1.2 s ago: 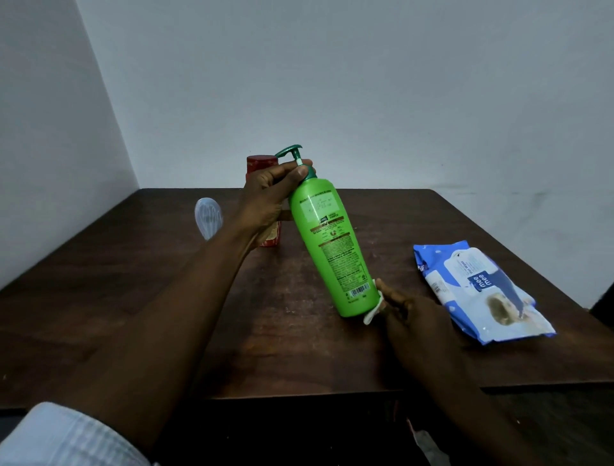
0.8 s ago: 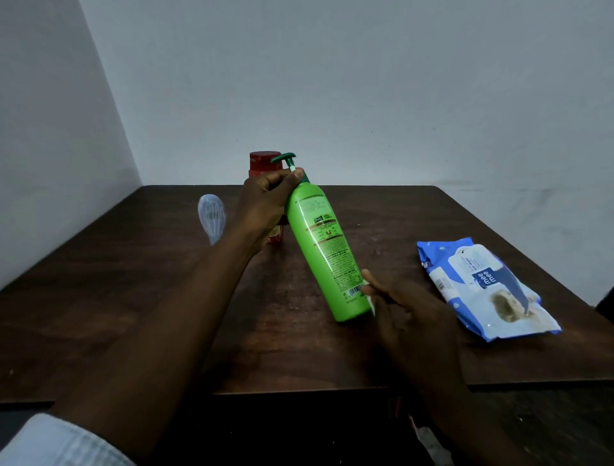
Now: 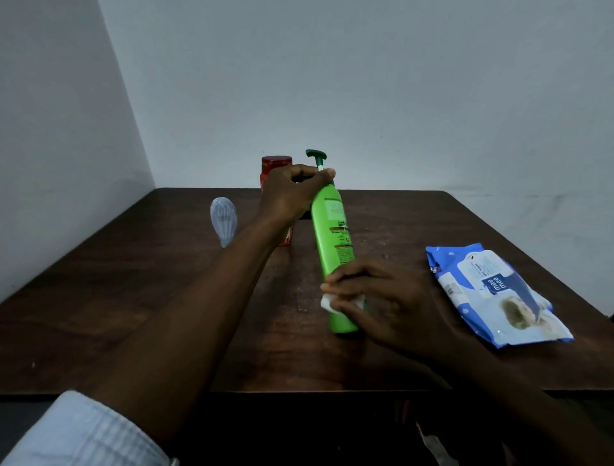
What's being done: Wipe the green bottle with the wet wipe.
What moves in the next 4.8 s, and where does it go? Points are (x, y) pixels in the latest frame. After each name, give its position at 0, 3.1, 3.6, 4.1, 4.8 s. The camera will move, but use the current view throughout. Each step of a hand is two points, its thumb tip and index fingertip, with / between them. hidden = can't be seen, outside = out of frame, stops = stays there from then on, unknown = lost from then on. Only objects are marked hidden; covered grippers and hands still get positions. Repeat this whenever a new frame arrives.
green pump bottle: (335, 246) (326, 235) (313, 236) (300, 237) (311, 247)
white wet wipe: (336, 304) (382, 224) (359, 225) (332, 226) (364, 286)
left hand: (331, 173)/(328, 181) (278, 212)/(298, 212) unknown
right hand: (337, 300)/(329, 283) (386, 231)/(397, 211) unknown

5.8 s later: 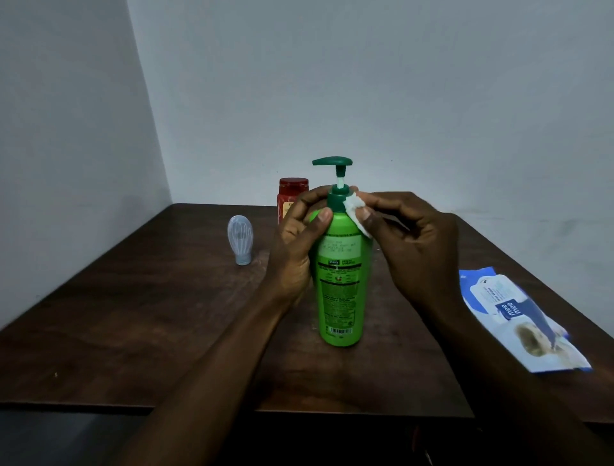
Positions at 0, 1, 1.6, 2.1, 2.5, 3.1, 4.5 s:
green pump bottle: (342, 269) (338, 259) (344, 262) (349, 268) (356, 267) (356, 263) (352, 268)
white wet wipe: (356, 211) (331, 220) (348, 227) (331, 223) (368, 214) (378, 195) (356, 201)
left hand: (328, 213)/(335, 192) (350, 247)/(349, 233) (367, 249)/(355, 211) (365, 260)/(355, 209) (386, 266)/(353, 224) (385, 259)/(349, 225) (375, 264)/(347, 228)
right hand: (364, 211)/(365, 194) (346, 227)/(347, 209) (361, 227)/(363, 210) (339, 220)/(340, 206) (379, 206)/(383, 196) (386, 204)/(385, 193) (355, 211)/(365, 196)

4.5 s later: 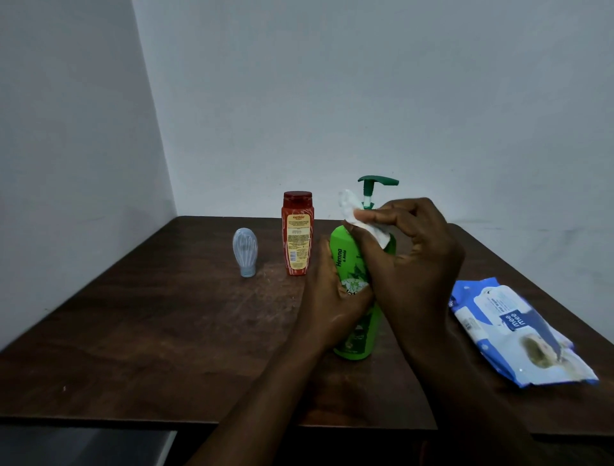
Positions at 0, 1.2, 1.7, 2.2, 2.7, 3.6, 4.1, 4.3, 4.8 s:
white wet wipe: (360, 216) (367, 197) (367, 197) (412, 169) (400, 171) (357, 175) (371, 178) (383, 186) (375, 200)
left hand: (379, 278)/(350, 242) (393, 271)/(354, 235) (393, 272)/(354, 235) (395, 273)/(354, 241) (393, 272)/(353, 238) (392, 274)/(352, 237) (395, 275)/(353, 238) (394, 276)/(352, 237) (394, 271)/(352, 235)
right hand: (359, 226)/(368, 211) (373, 198)/(396, 158) (370, 193)/(390, 161) (414, 184)/(427, 159) (398, 192)/(414, 173) (364, 174)/(353, 165) (377, 184)/(371, 191) (388, 190)/(364, 205) (383, 196)/(394, 189)

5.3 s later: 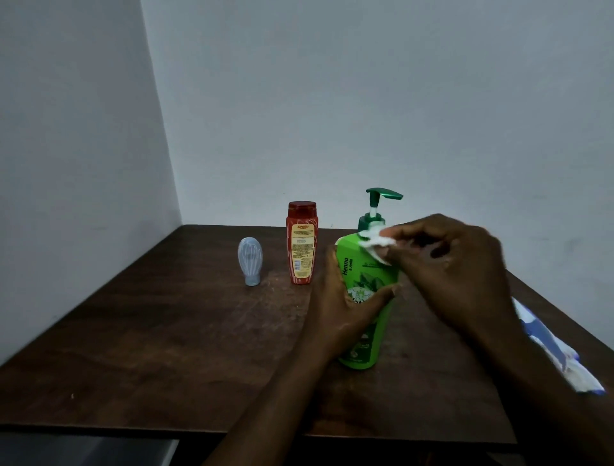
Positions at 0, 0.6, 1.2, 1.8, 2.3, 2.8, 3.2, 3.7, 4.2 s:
green pump bottle: (365, 287) (365, 288) (360, 290) (356, 263) (351, 277) (353, 278) (350, 278) (357, 285) (361, 290)
white wet wipe: (376, 241) (406, 194) (374, 237) (337, 274) (339, 319) (359, 249) (355, 352) (380, 309) (376, 327)
left hand: (397, 285)/(356, 244) (400, 286)/(357, 251) (336, 237)/(356, 244) (358, 202)/(375, 214) (347, 200)/(365, 212) (350, 200)/(368, 213) (343, 200)/(361, 211) (363, 245)/(365, 232) (340, 328)/(337, 299)
right hand: (381, 247)/(383, 231) (405, 184)/(395, 190) (393, 247)/(381, 226) (346, 283)/(336, 278) (350, 327)/(337, 321) (380, 254)/(367, 246) (384, 354)/(354, 350) (375, 313)/(380, 304) (374, 336)/(377, 323)

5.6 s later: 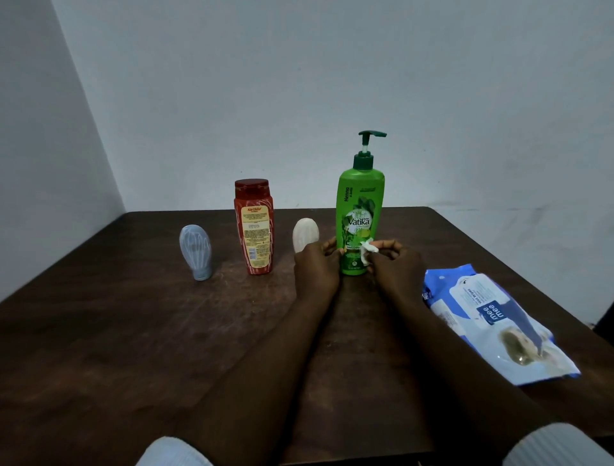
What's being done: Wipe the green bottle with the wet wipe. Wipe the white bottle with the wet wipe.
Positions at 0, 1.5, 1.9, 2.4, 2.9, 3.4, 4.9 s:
white wet wipe: (367, 251) (376, 243) (373, 242) (356, 242) (324, 248) (299, 247) (282, 260)
small white bottle: (305, 234) (305, 234) (305, 241) (310, 244) (306, 259) (301, 271) (285, 248)
left hand: (341, 248)/(337, 237) (337, 260)/(328, 243) (319, 272)/(291, 250) (319, 268)/(301, 254) (313, 290)/(298, 276) (311, 300)/(296, 287) (294, 282)/(277, 270)
right hand: (366, 251)/(369, 247) (377, 243)/(379, 239) (374, 243)/(376, 234) (356, 246)/(358, 239) (333, 250)/(333, 233) (319, 260)/(306, 244) (299, 259)/(287, 245)

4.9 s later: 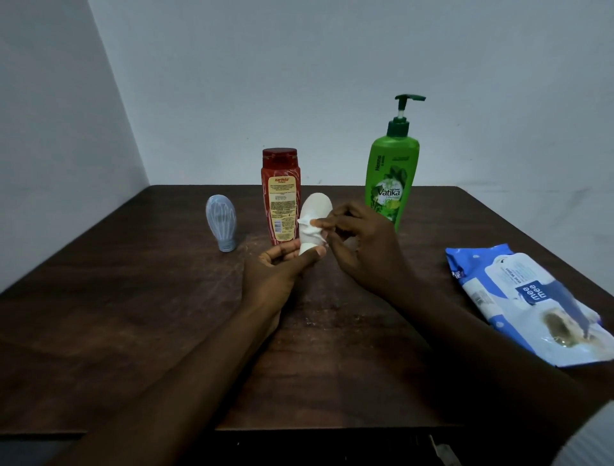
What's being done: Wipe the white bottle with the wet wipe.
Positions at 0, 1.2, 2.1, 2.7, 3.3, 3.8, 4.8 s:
white wet wipe: (312, 231) (335, 208) (303, 236) (307, 238) (343, 203) (308, 223) (312, 227)
small white bottle: (315, 219) (320, 216) (320, 212) (324, 216) (324, 234) (303, 238) (326, 233)
left hand: (324, 252)/(306, 240) (328, 252)/(314, 238) (322, 256)/(308, 242) (324, 257)/(306, 243) (323, 261)/(306, 236) (303, 247)/(289, 231) (296, 248)/(296, 234)
right hand: (329, 230)/(317, 215) (345, 209)/(344, 192) (316, 240)/(306, 226) (309, 237)/(310, 226) (347, 199)/(348, 201) (309, 227)/(316, 222) (319, 217)/(320, 216)

